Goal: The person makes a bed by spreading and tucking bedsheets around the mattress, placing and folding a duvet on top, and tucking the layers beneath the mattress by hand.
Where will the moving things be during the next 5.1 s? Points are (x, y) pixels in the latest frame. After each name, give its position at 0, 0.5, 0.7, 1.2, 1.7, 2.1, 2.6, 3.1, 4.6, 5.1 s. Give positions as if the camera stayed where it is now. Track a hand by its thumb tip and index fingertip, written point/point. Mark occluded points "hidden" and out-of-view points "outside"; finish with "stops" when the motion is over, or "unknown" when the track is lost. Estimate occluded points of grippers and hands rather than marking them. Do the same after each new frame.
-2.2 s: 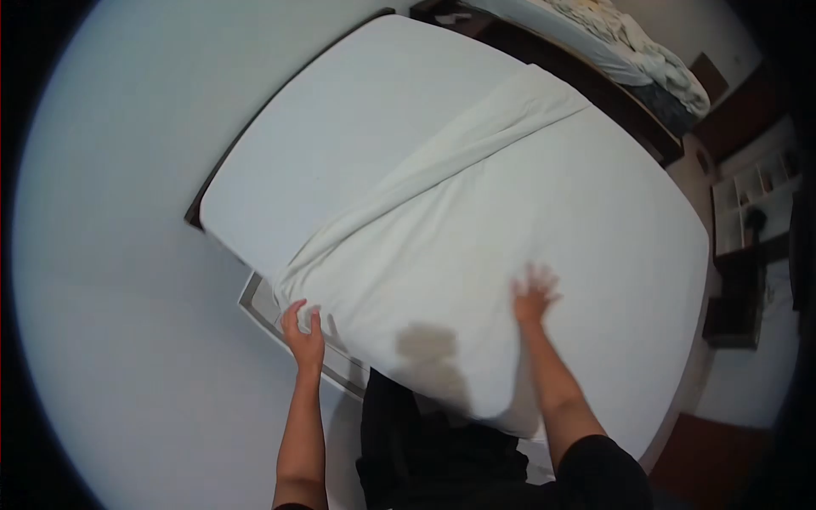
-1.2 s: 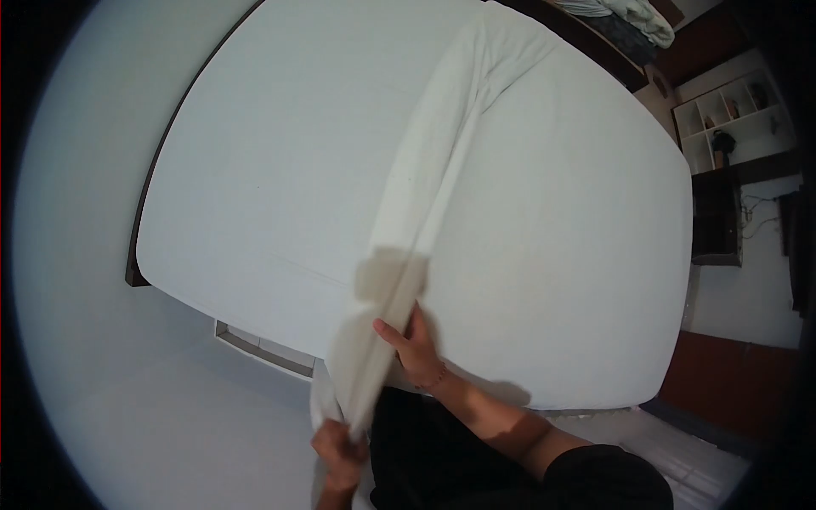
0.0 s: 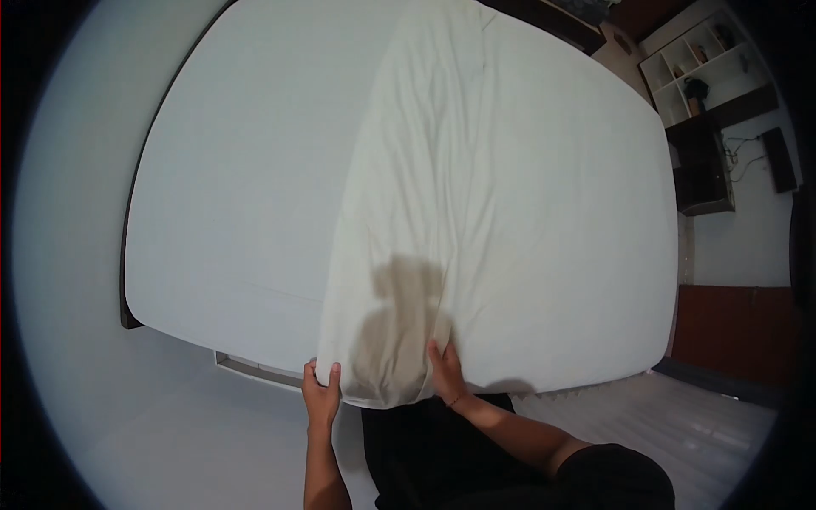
white top bedsheet: (497, 210) (495, 216) (489, 221) (495, 237) (495, 230) (488, 228) (498, 222) (504, 219) (487, 238) (489, 241)
left hand: (333, 367)/(324, 365) (330, 377)/(323, 376) (323, 384)/(318, 383) (331, 383)/(326, 376) (319, 375)/(320, 375) (323, 373)/(328, 376) (325, 373)/(326, 376) (352, 337)/(345, 325) (450, 354)/(448, 354) (526, 327)/(527, 311)
right hand: (438, 346)/(435, 339) (417, 383)/(419, 373) (429, 395)/(427, 382) (446, 385)/(446, 385) (464, 344)/(460, 353) (475, 340)/(481, 339) (471, 340)/(476, 339) (478, 325)/(475, 326) (460, 415)/(453, 412) (572, 295)/(581, 276)

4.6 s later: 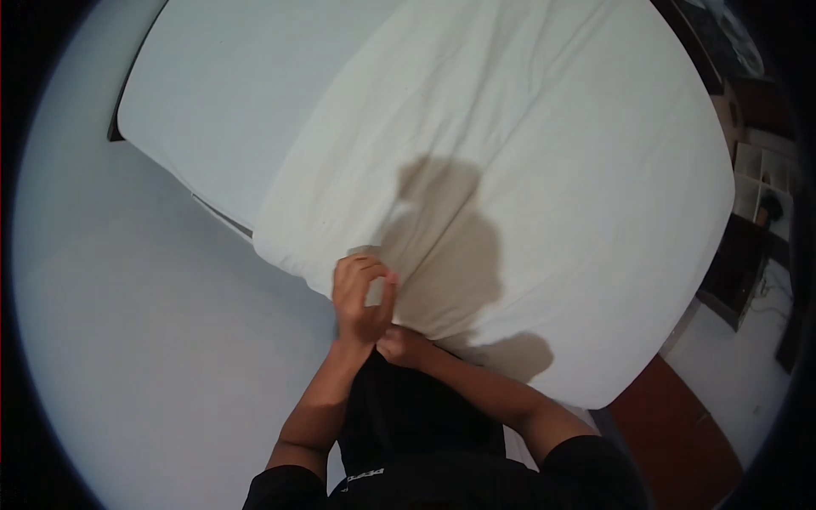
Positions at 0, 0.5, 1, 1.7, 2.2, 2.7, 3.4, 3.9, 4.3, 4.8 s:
white top bedsheet: (510, 178) (586, 159) stops
left hand: (392, 273)/(387, 272) (497, 292)/(508, 275) (486, 399)/(505, 383) (593, 351)/(601, 333) (602, 413)/(613, 401) (572, 341)/(575, 325) (627, 383)/(636, 372) (616, 386)/(612, 379) (623, 382)/(621, 375) (622, 385)/(617, 381)
right hand: (381, 345)/(377, 338) (564, 289)/(584, 275) (480, 306)/(495, 284) (613, 385)/(617, 385) (597, 391)/(589, 386) (628, 383)/(626, 380) (628, 368)/(626, 361) (625, 378)/(622, 375) (632, 366)/(638, 357) (649, 365)/(648, 357)

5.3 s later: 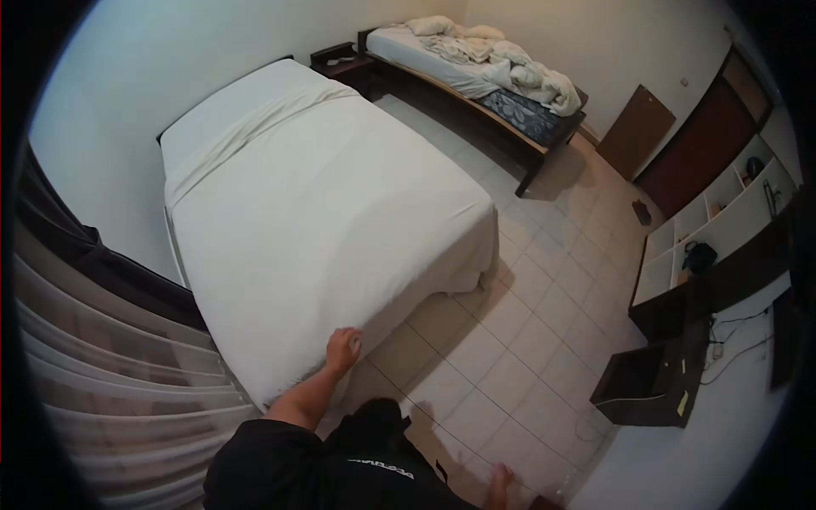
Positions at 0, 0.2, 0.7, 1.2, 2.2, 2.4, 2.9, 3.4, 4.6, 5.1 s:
white top bedsheet: (325, 217) (325, 217) (325, 217) (325, 217) (325, 217) (325, 217) (325, 217) (325, 217) (316, 198) (318, 189)
left hand: (358, 342)/(358, 333) (384, 306)/(383, 293) (462, 239)/(457, 235) (495, 207)/(486, 201) (451, 103)/(449, 107) (436, 97)/(434, 100) (380, 94)/(379, 101) (350, 93)/(352, 103) (360, 96)/(361, 97) (354, 87)/(354, 90)
right hand: (494, 452)/(493, 454) (481, 404)/(480, 402) (536, 389)/(537, 392) (571, 225)/(570, 229) (520, 123)/(519, 125) (477, 100)/(476, 101) (405, 85)/(403, 88) (332, 84)/(331, 86) (336, 84)/(340, 88) (336, 79)/(338, 85)

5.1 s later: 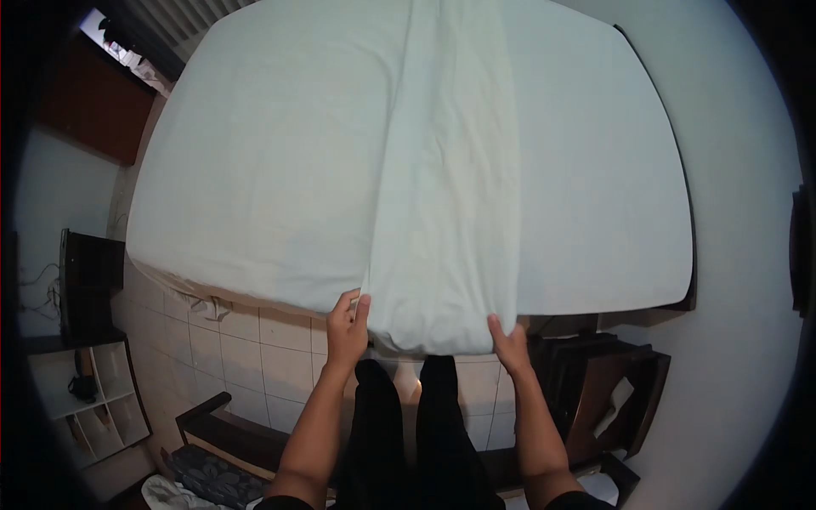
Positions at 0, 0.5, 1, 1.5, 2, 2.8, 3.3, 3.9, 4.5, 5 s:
white top bedsheet: (331, 153) (309, 170) (312, 147) (312, 147) (312, 147) (210, 151) (202, 147) (238, 163) (273, 174) (241, 163)
left hand: (360, 300)/(364, 299) (375, 325)/(373, 319) (291, 286)/(286, 280) (193, 179)/(186, 166) (137, 226)/(131, 229) (132, 233)/(139, 245) (139, 238)/(146, 245) (153, 247)/(158, 254) (136, 237)/(142, 250) (136, 236)/(143, 249)
right hand: (492, 316)/(488, 320) (485, 322)/(486, 325) (366, 195)/(372, 178) (169, 265)/(169, 264) (373, 239)/(395, 249) (199, 126)/(208, 107) (129, 169)/(131, 159) (115, 219)/(122, 212) (362, 283)/(387, 289) (215, 293)/(217, 294)

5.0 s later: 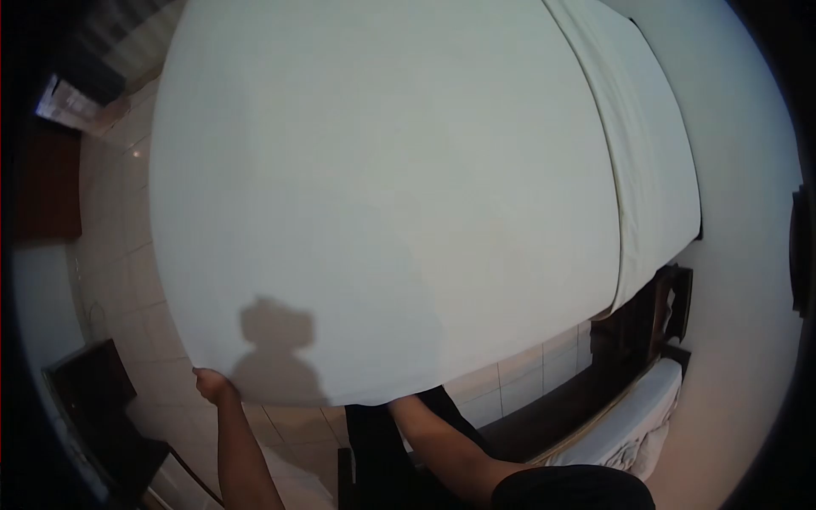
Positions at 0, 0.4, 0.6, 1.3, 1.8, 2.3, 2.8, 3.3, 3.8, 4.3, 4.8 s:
white top bedsheet: (389, 191) (350, 191) (323, 188) (363, 186) (386, 207) (369, 184) (295, 171) (295, 171) (320, 163) (263, 130) (193, 121)
left hand: (192, 366)/(207, 374) (194, 374)/(218, 379) (197, 379)/(222, 380) (195, 376)/(219, 375) (195, 374)/(215, 372) (198, 362)/(217, 369) (215, 359)/(217, 360) (142, 284)/(157, 291) (227, 202)/(237, 200) (160, 216)/(165, 218) (101, 201)/(105, 215)
right hand: (360, 370)/(351, 368) (281, 347)/(278, 321) (262, 215)/(274, 179) (214, 305)/(211, 287) (339, 370)/(390, 381) (306, 372)/(308, 361) (168, 334)/(164, 306) (180, 325)/(180, 310) (182, 317)/(180, 314) (143, 270)/(145, 270) (126, 232)/(135, 231)

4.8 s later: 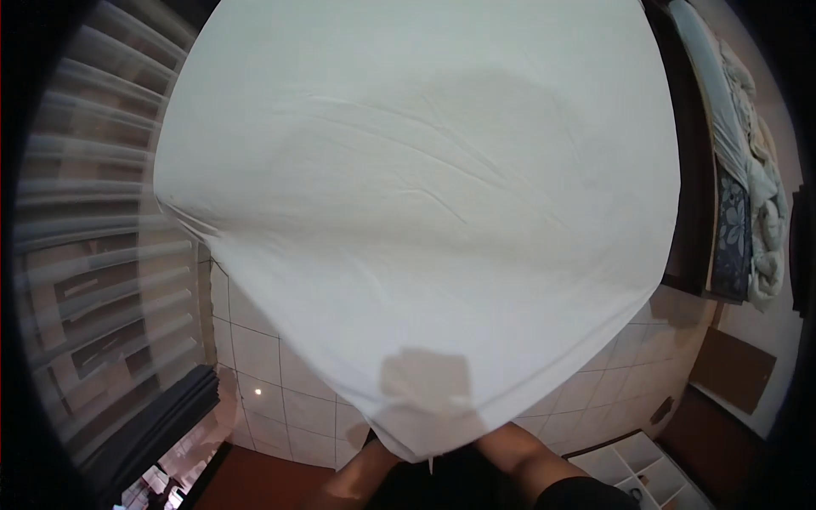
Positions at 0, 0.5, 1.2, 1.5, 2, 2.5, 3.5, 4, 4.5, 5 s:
white top bedsheet: (421, 178) (433, 191) (433, 166) (442, 151) (448, 145) (433, 4) outside outside stops
white quilted duvet: hidden hidden hidden hidden hidden hidden (397, 86) (402, 87) (402, 87) (399, 19)
white inner bedsheet: hidden hidden hidden hidden hidden hidden (406, 221) (408, 197) (408, 174) (408, 174)
left hand: (406, 394)/(424, 392) (381, 318)/(399, 315) (364, 261)/(378, 255) (366, 273)/(377, 265) (298, 368)/(323, 343) (148, 254)/(172, 219) (129, 108)/(144, 97) (272, 198)/(272, 176) (309, 172)/(310, 160) outside
right hand: (425, 381)/(423, 371) (440, 364)/(439, 354) (473, 345)/(471, 338) (495, 329)/(492, 324) (548, 361)/(525, 334) (696, 337)/(681, 295) (673, 184)/(657, 177) (555, 246)/(563, 236) (520, 201)/(525, 183) (442, 78)/(453, 70)

